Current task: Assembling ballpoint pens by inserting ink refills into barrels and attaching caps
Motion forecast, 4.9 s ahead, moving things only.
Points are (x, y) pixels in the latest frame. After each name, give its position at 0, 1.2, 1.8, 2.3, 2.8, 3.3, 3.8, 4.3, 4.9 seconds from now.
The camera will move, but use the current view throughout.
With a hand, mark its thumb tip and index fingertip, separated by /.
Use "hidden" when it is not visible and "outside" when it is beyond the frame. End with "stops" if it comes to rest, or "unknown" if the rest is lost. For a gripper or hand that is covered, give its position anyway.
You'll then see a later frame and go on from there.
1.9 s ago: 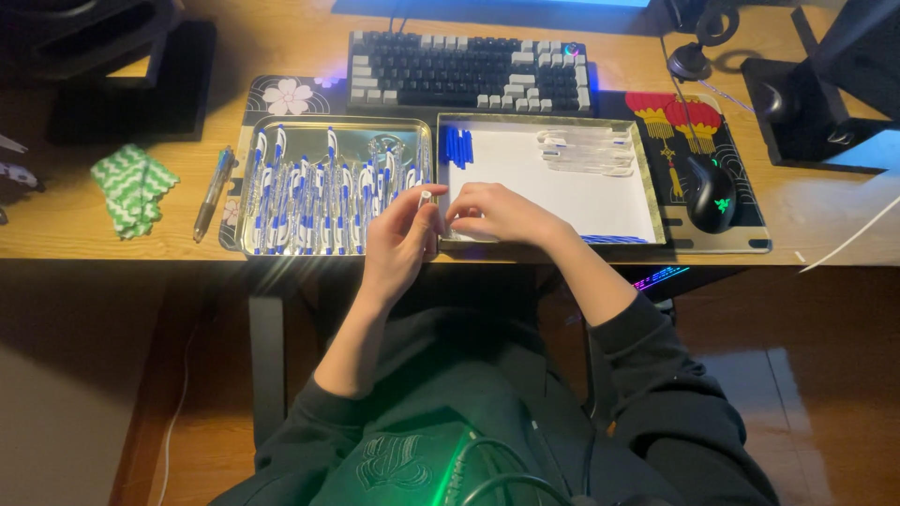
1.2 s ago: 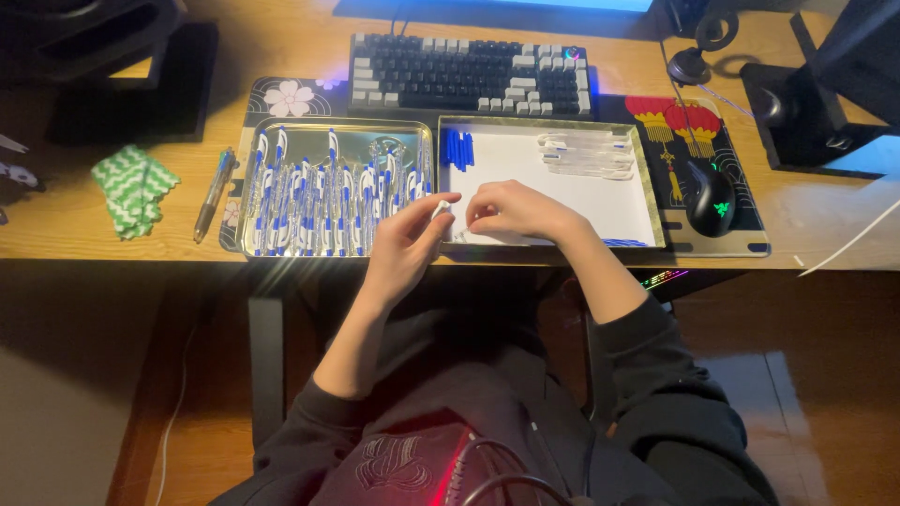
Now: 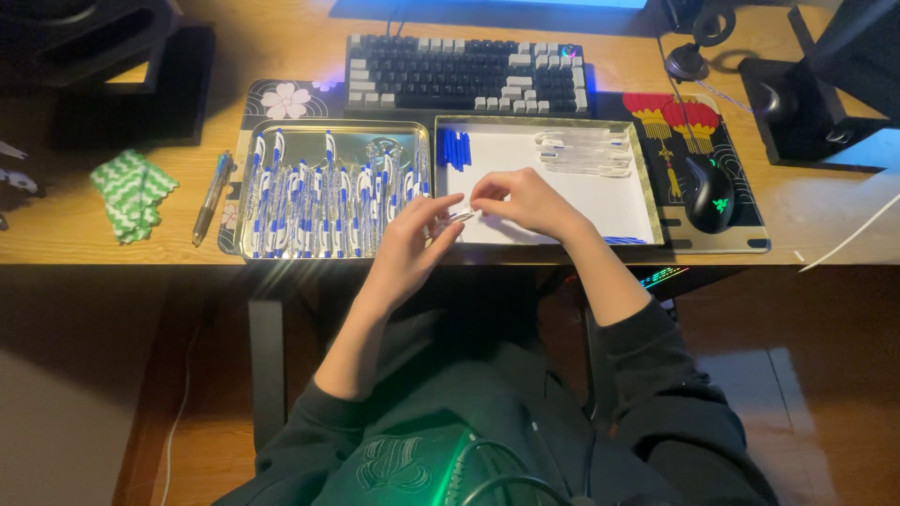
clear pen barrel with white clip: (447, 221) (441, 222) (451, 221) (452, 222) (451, 222) (462, 233) (483, 250) (463, 235) (463, 234)
thin blue ink refill: hidden hidden hidden (594, 242) (588, 227) (549, 220) (527, 250) (526, 220) (535, 208)
left hand: (460, 227)/(464, 194) (453, 224)/(453, 213) (464, 228)/(466, 216) (466, 226)/(467, 215) (467, 229)/(466, 214) (476, 243)/(480, 223) (494, 261)/(495, 248) (479, 244)/(481, 231) (481, 238)/(488, 223)
right hand: (474, 207)/(469, 199) (471, 210)/(469, 208) (537, 220)/(536, 213) (578, 247)/(581, 241) (581, 229)/(580, 224) (539, 229)/(528, 215) (513, 256)/(508, 249) (539, 216)/(530, 213) (559, 194)/(544, 199)

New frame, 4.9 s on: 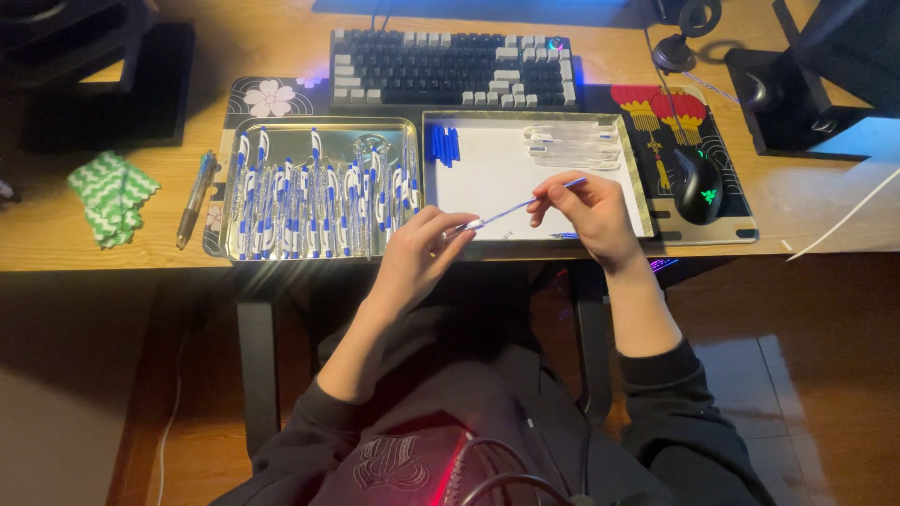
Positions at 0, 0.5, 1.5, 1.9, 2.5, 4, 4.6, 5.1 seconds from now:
clear pen barrel with white clip: (454, 231) (454, 230) (450, 232) (442, 228) (434, 223) (439, 226) stops
thin blue ink refill: (526, 202) (524, 202) (520, 202) (480, 210) hidden hidden hidden hidden
blue pen plunger cap: hidden hidden hidden hidden hidden hidden (483, 184) (475, 205)
left hand: (472, 234)/(479, 219) (471, 236)/(478, 218) (467, 237)/(482, 216) (459, 231)/(449, 183) (451, 226)/(437, 179) (458, 229)/(465, 206) (458, 231)/(464, 211) (461, 227)/(467, 217)
right hand: (549, 188)/(534, 193) (546, 187)/(533, 192) (538, 191)/(526, 195) (491, 222)/(474, 186) (473, 176)/(455, 156) (506, 172)/(501, 173) (483, 189)/(477, 177) (478, 206)/(476, 185)

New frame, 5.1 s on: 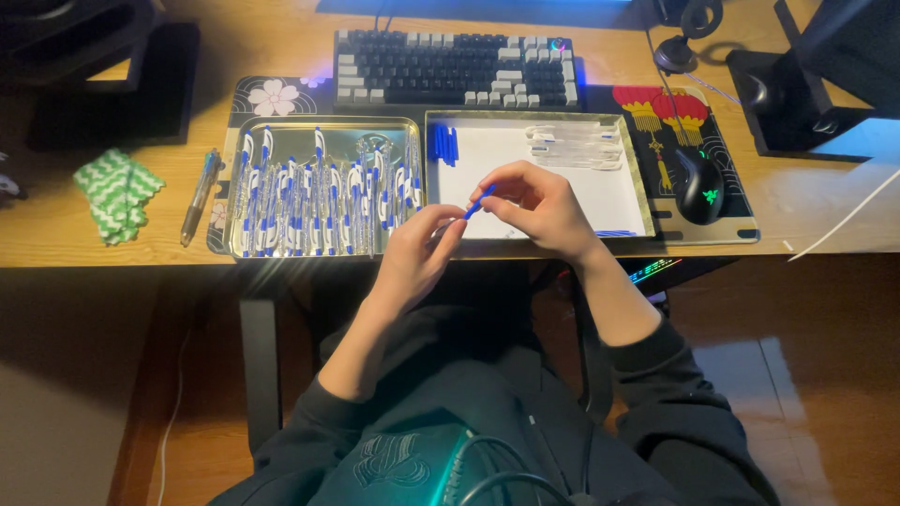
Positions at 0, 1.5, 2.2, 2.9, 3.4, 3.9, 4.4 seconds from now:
clear pen barrel with white clip: (447, 224) (461, 234) (470, 240) (469, 232) stops
blue pen plunger cap: (478, 204) (480, 227) (494, 235) hidden hidden (503, 214) (507, 215)
left hand: (464, 226)/(470, 216) (459, 242)/(466, 231) (465, 244)/(474, 237) (459, 235)/(471, 227) (459, 234)/(468, 228) (458, 232)/(471, 218) (457, 231)/(466, 224)
right hand: (481, 204)/(479, 184) (487, 225)/(482, 216) (500, 225)/(476, 230) (504, 216)/(489, 220) (501, 220)/(487, 224) (520, 211)/(486, 198) (521, 207)/(490, 204)

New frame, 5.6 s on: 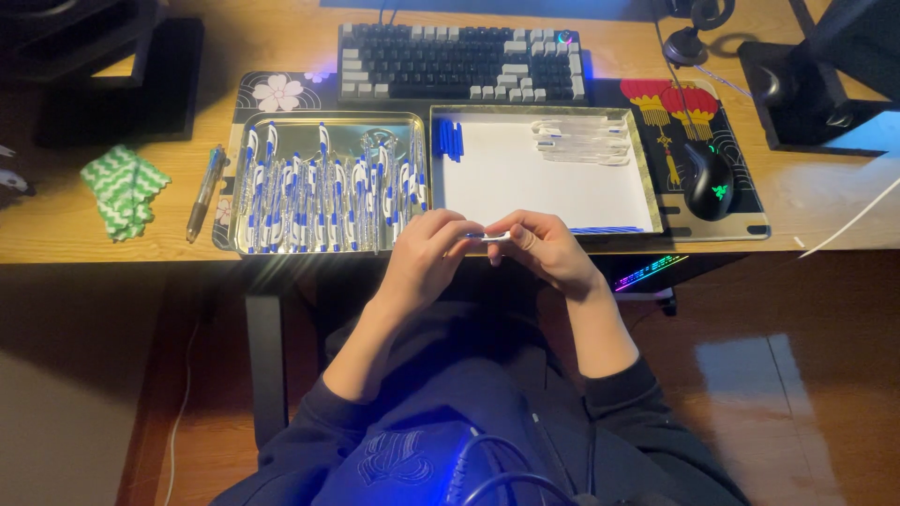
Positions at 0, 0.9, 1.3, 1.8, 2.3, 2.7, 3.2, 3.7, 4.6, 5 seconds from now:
clear pen barrel with white clip: (478, 238) (384, 185) (338, 170) (341, 170) hidden hidden hidden hidden hidden hidden
clear pen barrel with white clip: hidden hidden hidden hidden hidden hidden (582, 158) (582, 158) (578, 160) (505, 192)
left hand: (476, 239)/(480, 230) (388, 190)/(390, 177) (340, 178)/(326, 154) (347, 177)/(332, 154) (354, 184)/(343, 162) (361, 192)/(353, 175) (352, 181)/(348, 165) (353, 194)/(347, 177) (350, 183)/(355, 174) (446, 216)/(447, 196)
right hand: (512, 227)/(489, 228) (625, 165)/(604, 164) (611, 172)/(591, 171) (602, 174)/(584, 175) (601, 177)/(582, 177) (599, 175)/(582, 175) (597, 173)/(579, 174) (599, 169)/(583, 168) (577, 166)/(580, 163) (502, 196)/(497, 187)

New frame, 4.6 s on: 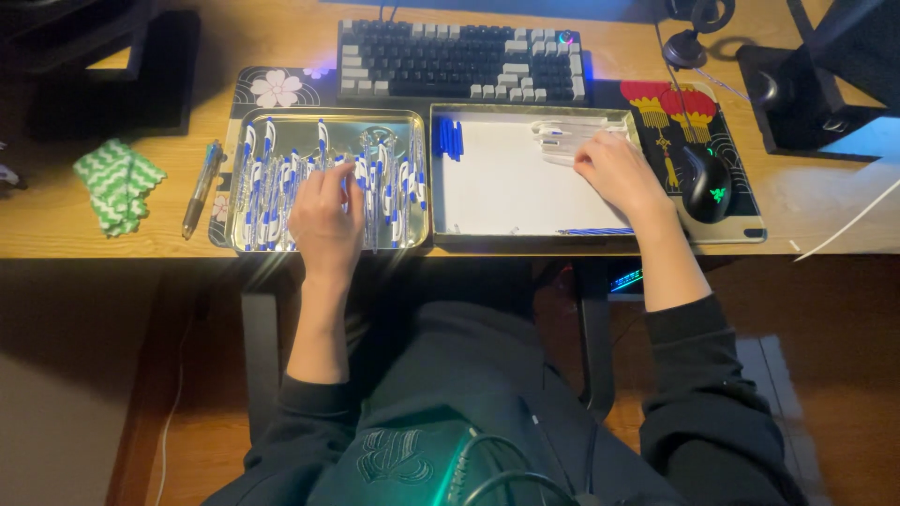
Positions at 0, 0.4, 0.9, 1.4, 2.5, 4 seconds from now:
clear pen barrel with white clip: (577, 160) (504, 190) (409, 218) (424, 200) (409, 178) (447, 210)
small metal spring: hidden hidden hidden hidden (472, 209) (487, 196)
left hand: (348, 180)/(353, 170) (444, 214)/(445, 194) (390, 196)/(398, 195) (424, 205)/(428, 193) (410, 200)/(401, 175) (444, 219)/(458, 198)
right hand: (576, 165)/(579, 163) (501, 195)/(496, 186) (462, 220)/(456, 211) (448, 235)/(445, 219) (473, 215)/(474, 208) (493, 195)/(489, 188)

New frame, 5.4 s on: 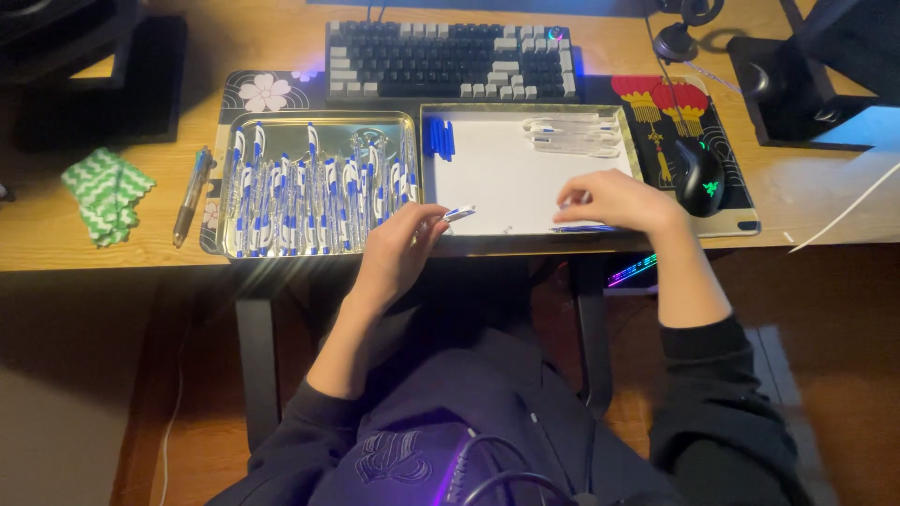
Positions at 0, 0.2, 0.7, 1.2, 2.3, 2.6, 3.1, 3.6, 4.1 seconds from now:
clear pen barrel with white clip: (447, 216) (447, 216) (448, 217) (437, 214) (435, 230) (436, 235) (441, 236) (437, 230) (432, 228)
thin blue ink refill: hidden (581, 229) (590, 225) (570, 178) (500, 192) (510, 191) (502, 206) (497, 206) (444, 224)
left hand: (444, 225)/(447, 215) (444, 226)/(447, 216) (444, 226)/(449, 215) (444, 224)/(447, 208) (454, 234)/(462, 217) (459, 238)/(462, 227) (459, 238)/(467, 226) (454, 233)/(459, 218) (452, 231)/(446, 201)
right hand: (558, 216)/(559, 207) (578, 235)/(575, 227) (580, 229)/(575, 222) (565, 182)/(550, 152) (506, 186)/(504, 180) (494, 203)/(495, 198) (495, 206)/(491, 205) (492, 211)/(487, 204) (475, 182)/(456, 164)

